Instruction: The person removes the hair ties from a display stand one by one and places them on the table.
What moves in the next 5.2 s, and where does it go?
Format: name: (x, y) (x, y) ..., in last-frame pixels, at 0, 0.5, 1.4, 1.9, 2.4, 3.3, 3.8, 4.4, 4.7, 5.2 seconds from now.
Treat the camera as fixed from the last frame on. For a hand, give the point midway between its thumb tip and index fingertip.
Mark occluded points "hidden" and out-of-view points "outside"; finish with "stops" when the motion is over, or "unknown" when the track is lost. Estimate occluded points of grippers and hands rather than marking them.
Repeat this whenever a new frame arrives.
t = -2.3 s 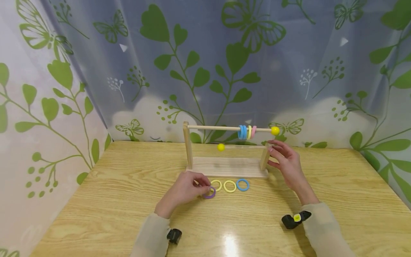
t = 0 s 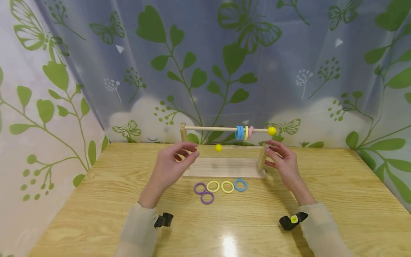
left hand: (198, 150) (192, 138) (184, 124) stops
right hand: (262, 144) (263, 144) (264, 143) (264, 142) (265, 140) (252, 141) (249, 139) stops

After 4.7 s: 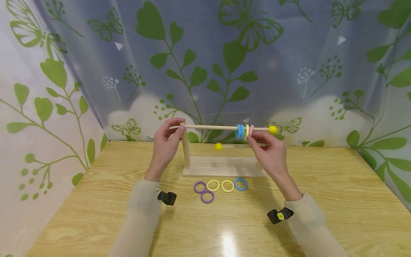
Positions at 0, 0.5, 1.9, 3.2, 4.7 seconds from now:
pink hair tie: (251, 131) (251, 132) (257, 131) (268, 130) (279, 135)
right hand: (246, 136) (247, 138) (255, 135) (266, 135) (274, 140)

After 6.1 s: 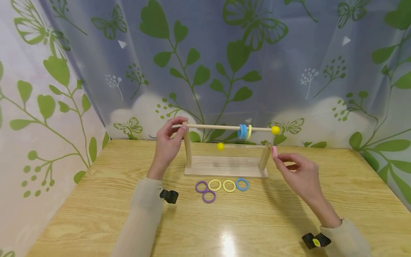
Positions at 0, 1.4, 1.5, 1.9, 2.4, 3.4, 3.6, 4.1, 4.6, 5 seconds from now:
pink hair tie: (275, 152) (254, 169) (252, 170) (246, 176) (238, 182) (228, 193) (227, 195) (225, 198) stops
right hand: (272, 157) (257, 168) (255, 169) (249, 172) (240, 178) (230, 187) (229, 189) (227, 191) (225, 188) (225, 188)

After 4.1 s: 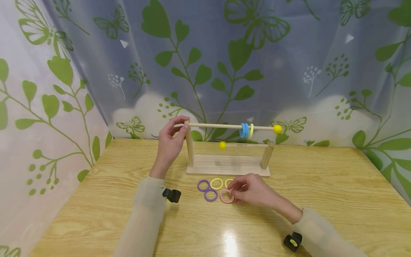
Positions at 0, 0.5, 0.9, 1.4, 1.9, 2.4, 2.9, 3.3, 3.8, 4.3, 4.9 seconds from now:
right hand: (229, 190) (227, 187) (227, 187) (229, 186) (233, 176) (243, 158) (248, 149) (249, 145) (248, 139) (246, 137) (249, 136)

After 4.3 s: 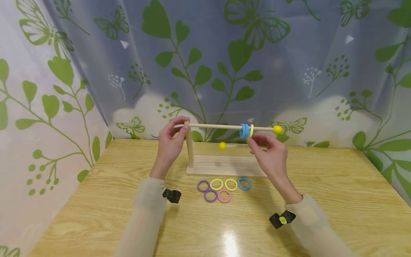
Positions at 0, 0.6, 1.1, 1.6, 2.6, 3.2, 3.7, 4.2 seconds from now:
yellow hair tie: (251, 131) (253, 130) (256, 130) (262, 129) (270, 130) (278, 128) (282, 129) (284, 131)
right hand: (246, 138) (249, 136) (253, 136) (260, 133) (268, 134) (274, 133) (278, 134) (281, 137)

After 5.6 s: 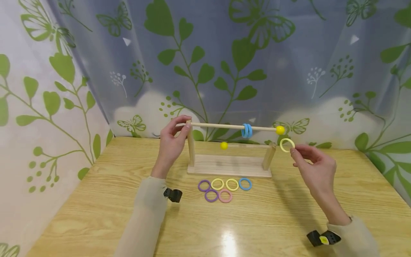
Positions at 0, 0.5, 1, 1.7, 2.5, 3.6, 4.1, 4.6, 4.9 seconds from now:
yellow hair tie: (287, 145) (283, 150) (275, 156) (264, 164) (255, 171) (244, 183) (242, 188) (241, 193) (241, 194)
right hand: (288, 148) (284, 152) (277, 158) (266, 164) (258, 170) (248, 179) (246, 183) (244, 188) (244, 188)

